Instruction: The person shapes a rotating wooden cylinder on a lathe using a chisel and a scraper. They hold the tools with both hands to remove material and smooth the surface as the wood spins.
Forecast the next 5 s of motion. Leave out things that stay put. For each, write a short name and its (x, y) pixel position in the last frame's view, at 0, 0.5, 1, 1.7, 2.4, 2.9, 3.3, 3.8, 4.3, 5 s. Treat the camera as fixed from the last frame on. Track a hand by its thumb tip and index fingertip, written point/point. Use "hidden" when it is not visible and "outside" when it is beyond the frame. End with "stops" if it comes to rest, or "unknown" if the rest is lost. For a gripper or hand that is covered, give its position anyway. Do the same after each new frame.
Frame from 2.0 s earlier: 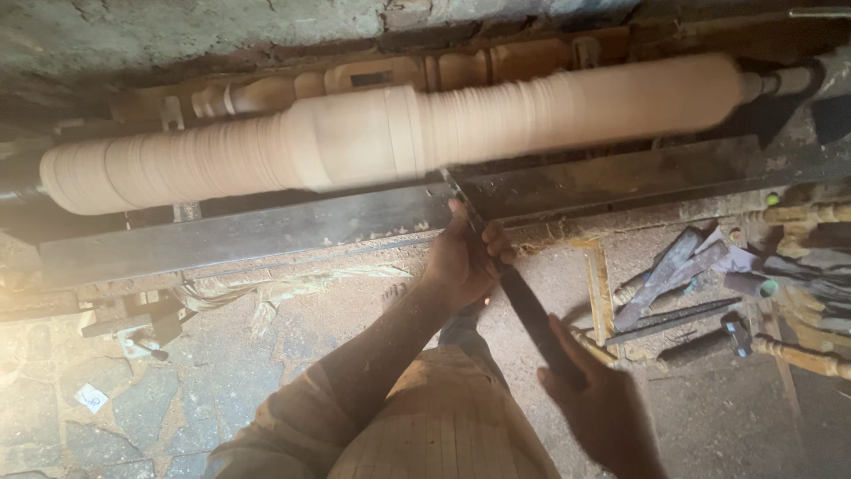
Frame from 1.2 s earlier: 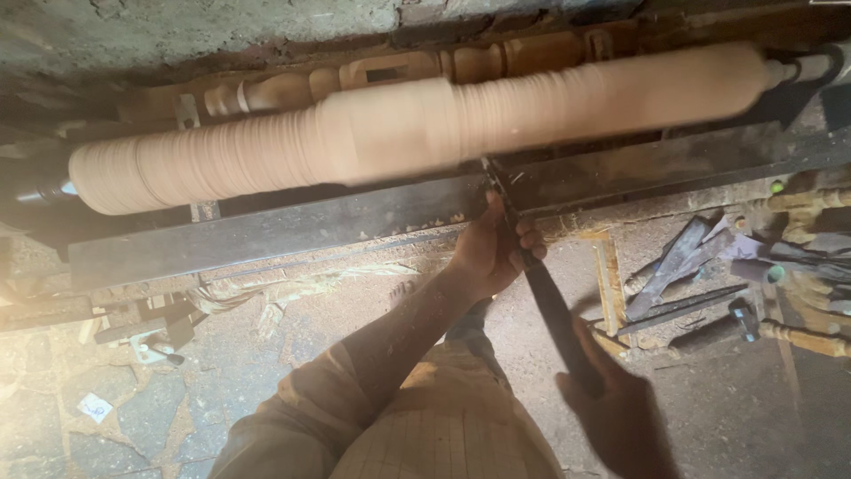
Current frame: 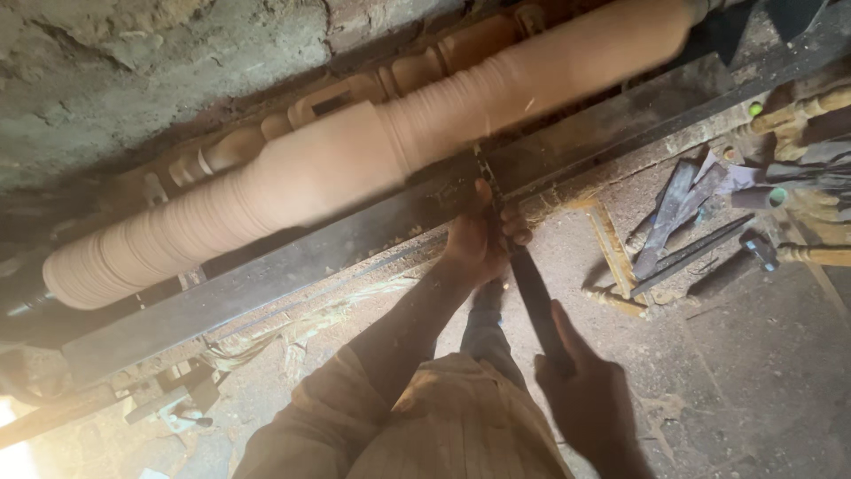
long dark-handled turning chisel: (523, 262) (576, 236) (542, 256) (572, 237) (546, 255) (542, 256) (530, 252) (547, 254) (538, 255) (560, 249)
left hand: (478, 178)/(500, 197) (494, 174)/(531, 173) (499, 175)/(518, 196) (488, 181)/(521, 183) (492, 182)/(518, 195) (472, 189)/(509, 199) (453, 198)/(484, 199) (485, 182)/(515, 200) (471, 188)/(500, 195) (502, 172)/(526, 186)
right hand: (538, 354)/(561, 302) (631, 319)/(631, 268) (556, 352)/(576, 299) (631, 321)/(626, 257) (576, 355)/(589, 294) (592, 351)/(597, 284) (593, 337)/(591, 278) (582, 343)/(598, 287) (587, 349)/(588, 286) (587, 335)/(604, 277)

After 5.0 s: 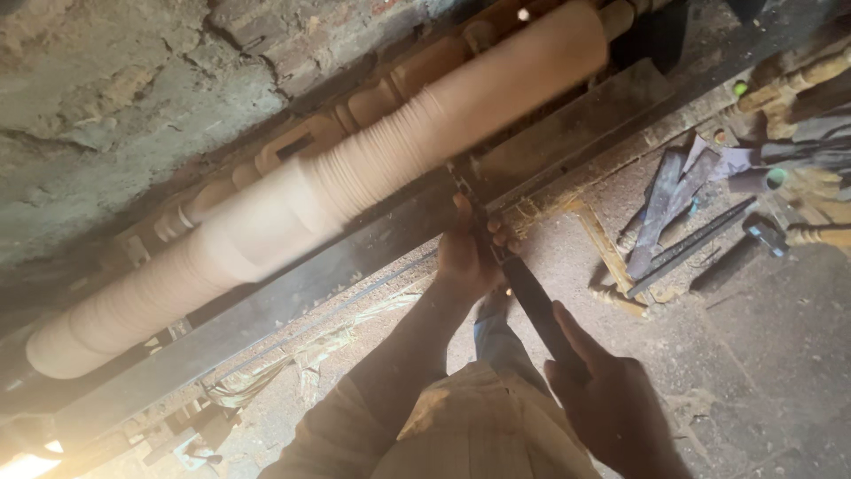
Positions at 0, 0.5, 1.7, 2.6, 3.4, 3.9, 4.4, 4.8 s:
long dark-handled turning chisel: (516, 273) (506, 273) (516, 271) (605, 276) (622, 218) (615, 219) (627, 213) (638, 209)
left hand: (455, 198)/(481, 209) (462, 191)/(484, 207) (462, 200)/(489, 210) (444, 326)/(431, 306) (577, 174)/(585, 145) (557, 173)/(585, 141) (580, 161)/(606, 128) (600, 158)/(622, 119)
right hand: (544, 362)/(560, 299) (524, 367)/(543, 310) (547, 372)/(566, 309) (646, 369)/(659, 308) (667, 299)/(670, 253) (654, 301)/(665, 263) (650, 296)/(671, 261) (653, 286)/(673, 250)

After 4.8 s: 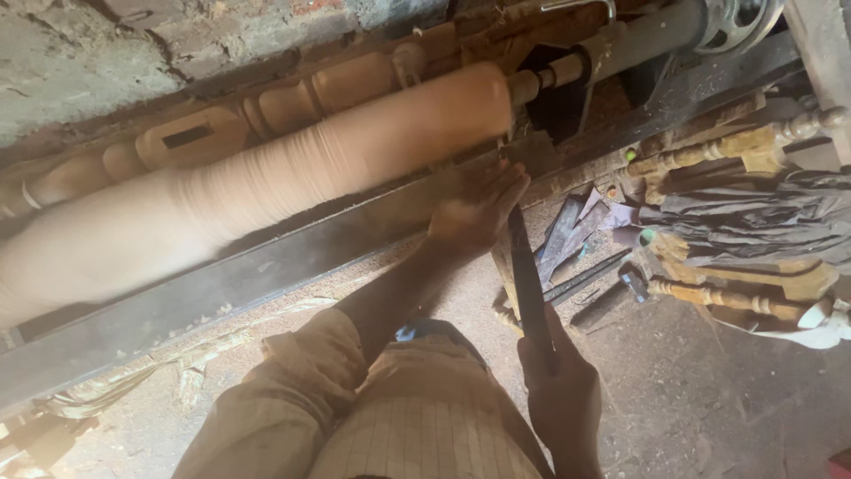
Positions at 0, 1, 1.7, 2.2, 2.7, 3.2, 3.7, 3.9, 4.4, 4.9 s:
long dark-handled turning chisel: (524, 263) (554, 230) (532, 257) (518, 255) (541, 248) (545, 232) (530, 254) (526, 257) (525, 254) (553, 246)
left hand: (501, 207)/(524, 176) (507, 200)/(508, 178) (493, 200)/(516, 180) (500, 198)/(524, 172) (494, 209)/(513, 183) (480, 194)/(493, 174) (481, 200)/(501, 180) (488, 202)/(508, 178) (506, 197)/(523, 171) (511, 208)/(527, 184)
right hand: (523, 341)/(546, 307) (606, 302)/(599, 244) (551, 339)/(567, 299) (511, 333)/(537, 298) (571, 332)/(586, 285) (598, 299)/(597, 253) (565, 334)/(574, 291) (544, 338)/(562, 299) (523, 330)/(547, 293) (586, 332)/(600, 289)

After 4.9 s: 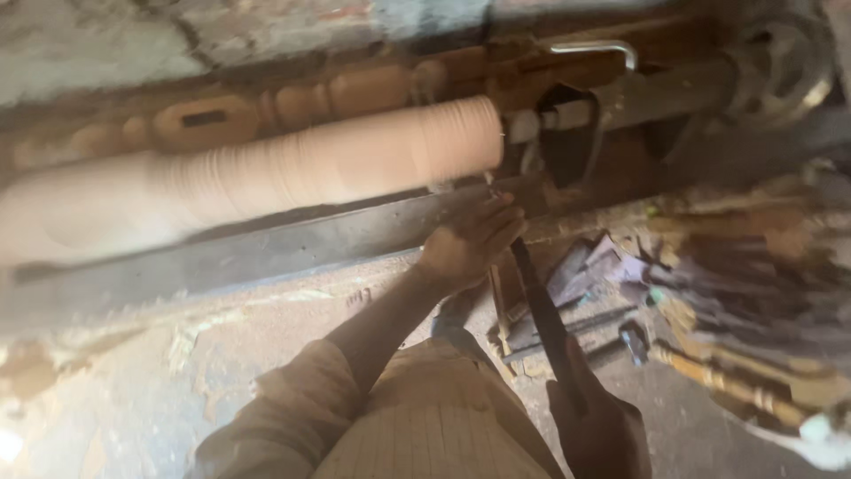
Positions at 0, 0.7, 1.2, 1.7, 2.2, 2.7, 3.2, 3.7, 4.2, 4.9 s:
long dark-handled turning chisel: (535, 291) (543, 264) (520, 287) (518, 286) (517, 285) (498, 301) (498, 298) (512, 301) (512, 295) (540, 295)
left hand: (497, 244)/(517, 223) (488, 220)/(499, 208) (478, 231)/(497, 215) (474, 231)/(485, 219) (471, 220)/(485, 214) (471, 231)/(497, 219) (495, 230)/(513, 215) (496, 239)/(514, 219) (504, 227)/(517, 215) (499, 224)/(518, 213)
right hand: (553, 388)/(577, 346) (599, 342)/(604, 288) (545, 373)/(563, 327) (549, 373)/(565, 316) (551, 369)/(567, 317) (497, 386)/(529, 344) (478, 379)/(512, 343) (503, 380)/(538, 346) (504, 385)/(534, 350) (553, 378)/(577, 334)

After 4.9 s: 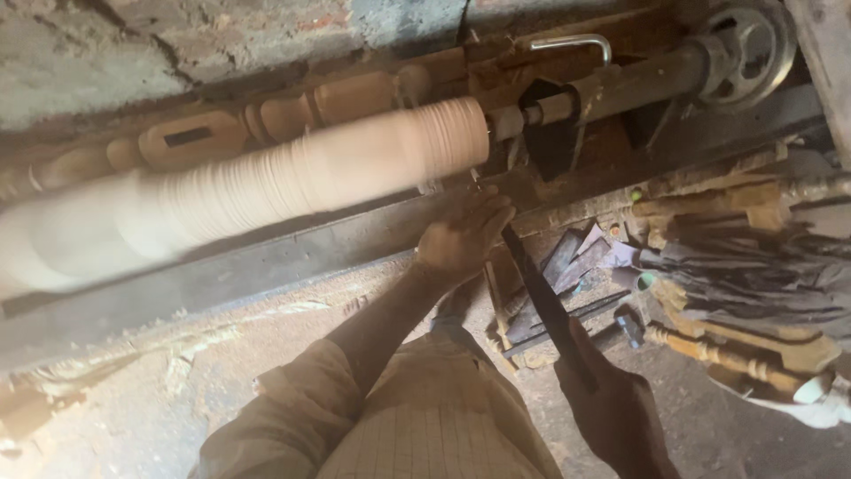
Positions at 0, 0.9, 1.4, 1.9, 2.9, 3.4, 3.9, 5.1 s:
long dark-handled turning chisel: (537, 286) (524, 289) (504, 291) (511, 287) (528, 272) (515, 291) (527, 282) (510, 289)
left hand: (491, 220)/(509, 208) (490, 220)/(509, 201) (460, 231)/(483, 221) (462, 227)/(480, 211) (465, 223)/(480, 206) (476, 227)/(501, 206) (482, 218)/(500, 211) (476, 226)/(499, 207)
right hand: (556, 366)/(575, 321) (530, 368)/(553, 325) (531, 380)/(548, 329) (543, 370)/(559, 319) (570, 353)/(576, 293) (521, 375)/(544, 331) (552, 366)/(572, 320) (514, 375)/(545, 335)

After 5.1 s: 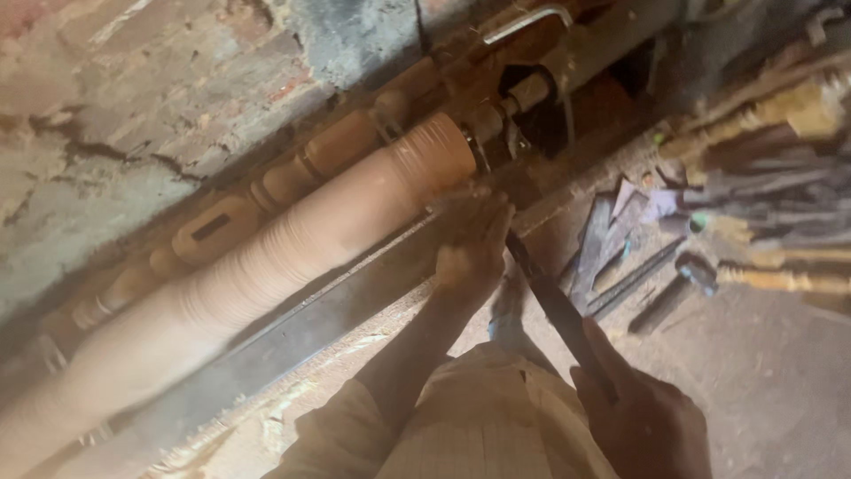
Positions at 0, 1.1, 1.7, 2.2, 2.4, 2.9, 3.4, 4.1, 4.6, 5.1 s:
long dark-handled turning chisel: (543, 285) (533, 284) (565, 265) (562, 245) (568, 253) (587, 296) (462, 380) (555, 332) (540, 289) (539, 277)
left hand: (490, 230)/(507, 205) (504, 225)/(516, 209) (487, 233)/(499, 212) (484, 239)/(486, 204) (502, 219)/(506, 195) (572, 284)/(563, 277) (448, 394)/(450, 389) (537, 322)/(531, 325) (472, 253)/(494, 222) (473, 243)/(475, 211)
right hand: (572, 373)/(593, 323) (556, 381)/(575, 327) (635, 340)/(628, 283) (653, 303)/(640, 256) (637, 314)/(631, 261) (615, 329)/(619, 286) (608, 275)/(596, 237) (652, 379)/(648, 378) (606, 373)/(595, 322) (614, 353)/(605, 299)

